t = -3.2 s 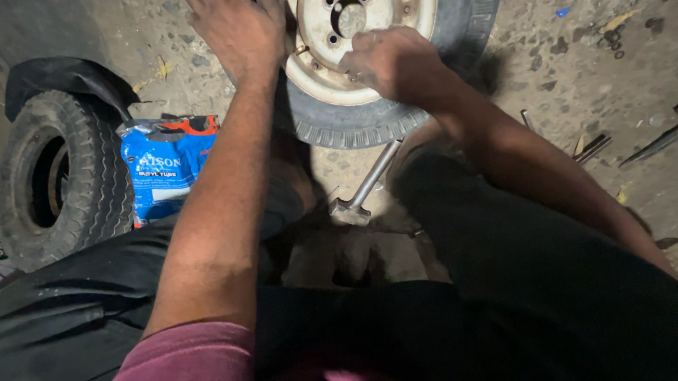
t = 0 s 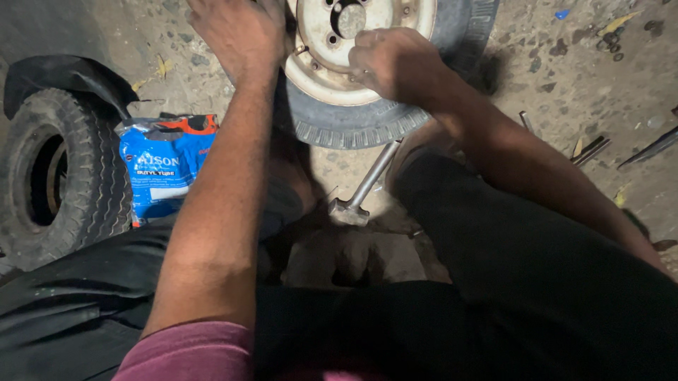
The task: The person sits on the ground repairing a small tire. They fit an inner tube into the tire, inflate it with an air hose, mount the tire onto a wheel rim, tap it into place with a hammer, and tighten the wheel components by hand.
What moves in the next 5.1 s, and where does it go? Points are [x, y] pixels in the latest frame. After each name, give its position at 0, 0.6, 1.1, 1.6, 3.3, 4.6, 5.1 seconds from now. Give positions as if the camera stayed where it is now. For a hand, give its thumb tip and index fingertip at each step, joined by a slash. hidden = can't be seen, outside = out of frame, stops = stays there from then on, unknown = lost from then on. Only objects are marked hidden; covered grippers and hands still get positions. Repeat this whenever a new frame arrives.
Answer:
small metal nut: [353, 76] [355, 77] [356, 77] [357, 77] [345, 64] stops

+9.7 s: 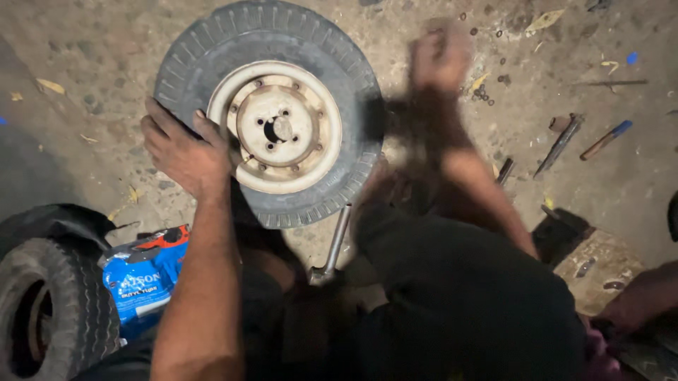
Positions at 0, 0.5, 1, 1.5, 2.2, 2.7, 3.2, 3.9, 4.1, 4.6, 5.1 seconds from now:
left hand: [201, 112]/[144, 98] [201, 114]/[144, 98] [205, 115]/[148, 103] [169, 112]/[148, 101] [186, 110]/[150, 101] [185, 109]/[149, 101] [185, 110]/[147, 102] [187, 109]/[150, 102] [186, 108]/[147, 104] [180, 109]/[141, 103] [185, 106]/[142, 107]
right hand: [429, 41]/[429, 34] [481, 18]/[484, 10] [445, 7]/[441, 11] [241, 146]/[241, 140] [256, 142]/[246, 134] [241, 148]/[243, 140] [241, 149]/[244, 140] [243, 152]/[242, 137] [247, 144]/[244, 129] [512, 41]/[516, 34] unknown

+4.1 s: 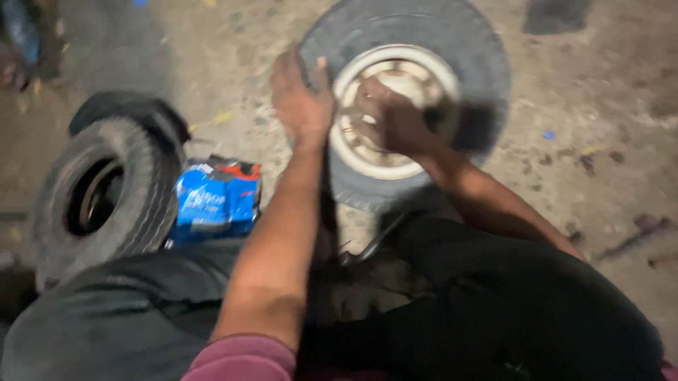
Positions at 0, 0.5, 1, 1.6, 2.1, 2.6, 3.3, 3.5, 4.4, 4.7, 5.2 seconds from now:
right hand: [361, 116]/[363, 102] [649, 124]/[655, 120] unknown

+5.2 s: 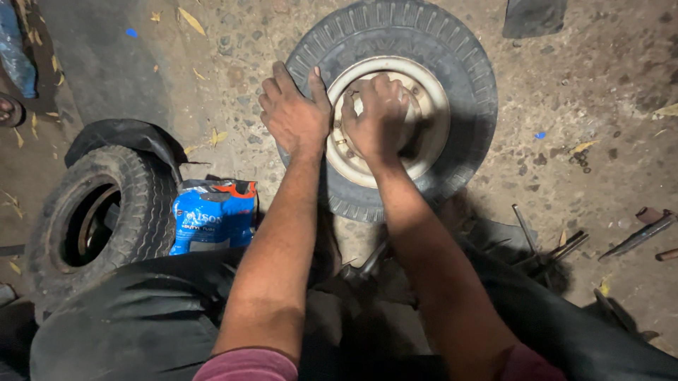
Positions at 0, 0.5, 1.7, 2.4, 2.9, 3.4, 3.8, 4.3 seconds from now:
right hand: [348, 97]/[359, 91] [346, 101]/[359, 91] [609, 145]/[616, 143] [609, 172]/[609, 173] [587, 154]/[595, 159] [604, 145]/[612, 148] [405, 70]/[409, 68] [381, 75]/[386, 76]

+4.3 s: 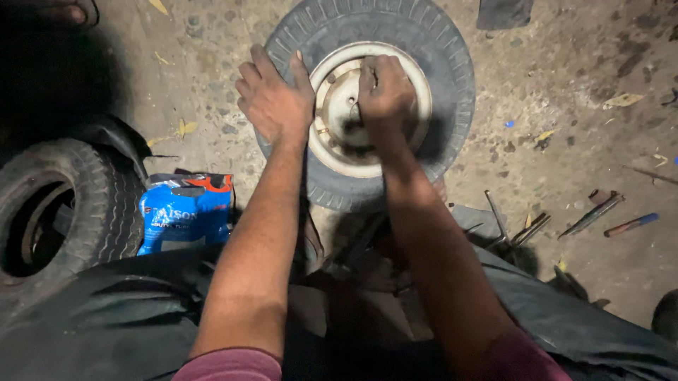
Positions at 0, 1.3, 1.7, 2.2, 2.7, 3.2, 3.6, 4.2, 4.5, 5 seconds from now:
small metal nut: hidden [576, 213] hidden hidden hidden [366, 60] stops
left hand: [297, 52]/[251, 42] [556, 186]/[565, 169] [369, 86]/[370, 74] [381, 51]/[364, 51] [386, 61]/[364, 53] [377, 64]/[360, 55] stops
right hand: [365, 62]/[370, 63] [591, 269]/[623, 232] [612, 320]/[651, 223] [607, 231]/[623, 149] [566, 261]/[569, 171] [566, 267]/[565, 187] [571, 280]/[557, 192] [580, 268]/[570, 193] [614, 270]/[580, 191] [590, 265]/[583, 192]

